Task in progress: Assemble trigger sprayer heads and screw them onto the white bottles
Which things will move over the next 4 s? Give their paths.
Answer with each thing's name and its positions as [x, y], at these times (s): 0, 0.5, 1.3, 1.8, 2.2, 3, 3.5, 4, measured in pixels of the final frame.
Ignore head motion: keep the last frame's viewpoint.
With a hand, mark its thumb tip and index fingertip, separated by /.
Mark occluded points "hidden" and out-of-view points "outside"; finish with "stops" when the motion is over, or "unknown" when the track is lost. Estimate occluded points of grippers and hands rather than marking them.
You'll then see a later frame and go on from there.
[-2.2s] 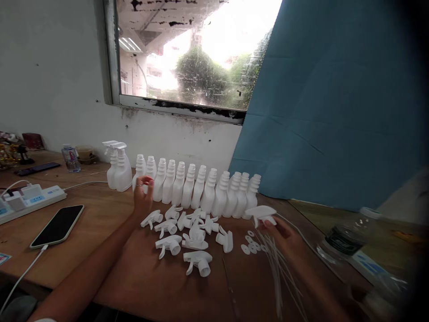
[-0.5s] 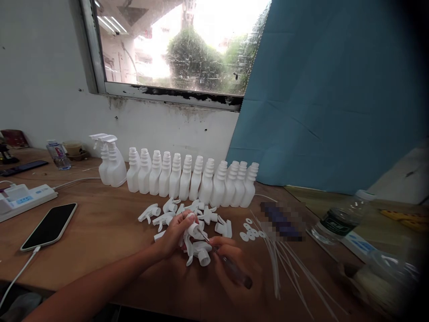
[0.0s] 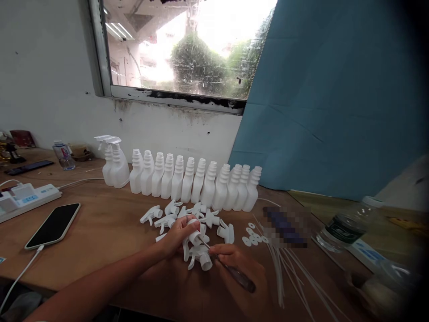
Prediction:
white trigger sprayer head: [192, 234] [191, 239] [194, 230] [183, 214] [185, 222] [181, 228] stops
thin metal hand tool: [231, 269] [236, 266] [250, 273] [273, 243] [275, 247] [279, 251] [277, 252] [275, 254]
left hand: [201, 222]/[196, 231] [201, 222]/[197, 238] [197, 218]/[200, 224] [187, 221]/[194, 215] [192, 234]/[194, 223] [118, 180]/[111, 178] stops
right hand: [220, 264]/[221, 267] [222, 263]/[227, 265] [238, 260]/[223, 249] [258, 234]/[253, 229] [262, 235]/[255, 233] [265, 240]/[258, 242] [263, 240]/[258, 245] [260, 243]/[257, 247]

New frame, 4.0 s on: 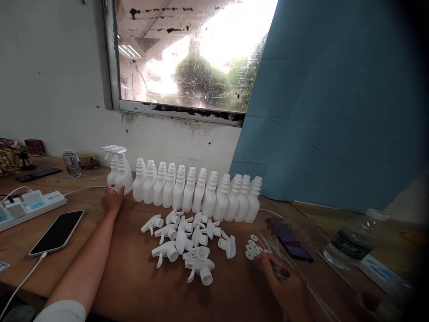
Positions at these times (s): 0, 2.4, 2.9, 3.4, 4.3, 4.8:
white trigger sprayer head: [119, 150] [331, 300] hidden hidden hidden [214, 235]
white plastic bottle: [123, 178] [218, 313] [130, 274] [122, 170] [130, 181] [132, 183]
thin metal hand tool: [276, 267] hidden hidden hidden hidden [238, 256]
left hand: [124, 186]/[114, 185] [196, 280]/[205, 291] [129, 242]/[135, 241] [124, 181]/[108, 175] [133, 190]/[124, 187] [204, 228]/[206, 219]
right hand: [261, 255]/[258, 260] outside/[266, 272] unknown

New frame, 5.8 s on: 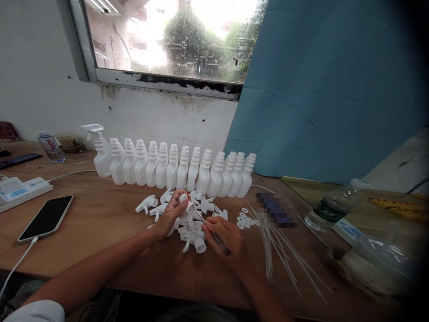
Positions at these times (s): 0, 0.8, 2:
thin metal hand tool: [214, 235] [223, 236] [264, 216]
left hand: [188, 200]/[187, 199] [192, 203]/[192, 209] [189, 199]/[190, 201]
right hand: [207, 229]/[206, 233] [212, 225]/[216, 236] [251, 207]/[244, 214]

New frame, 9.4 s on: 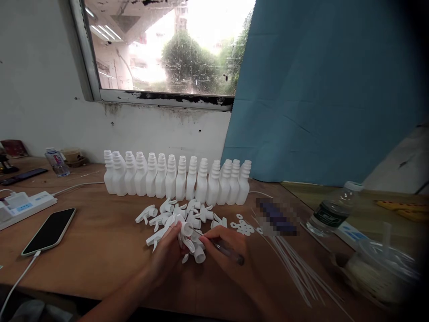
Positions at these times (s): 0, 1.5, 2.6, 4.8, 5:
white trigger sprayer head: [185, 231] [185, 232] [131, 234] stops
thin metal hand tool: [223, 248] [225, 256] hidden [306, 250] [306, 250]
left hand: [183, 221]/[187, 233] [182, 222]/[189, 238] [137, 220]/[134, 221] unknown
right hand: [203, 239]/[205, 246] [209, 239]/[196, 239] unknown

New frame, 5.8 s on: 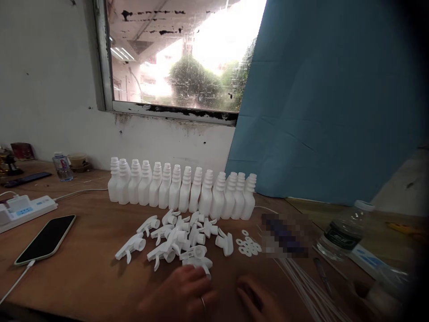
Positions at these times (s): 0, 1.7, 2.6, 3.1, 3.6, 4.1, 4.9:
white trigger sprayer head: [199, 266] [208, 294] [204, 280] [211, 286] [213, 288] stops
left hand: [213, 312]/[213, 306] [206, 306]/[222, 281] [200, 283]/[207, 263] [204, 291]/[217, 271] [205, 295]/[217, 277] [205, 296]/[212, 280] [206, 292]/[212, 290]

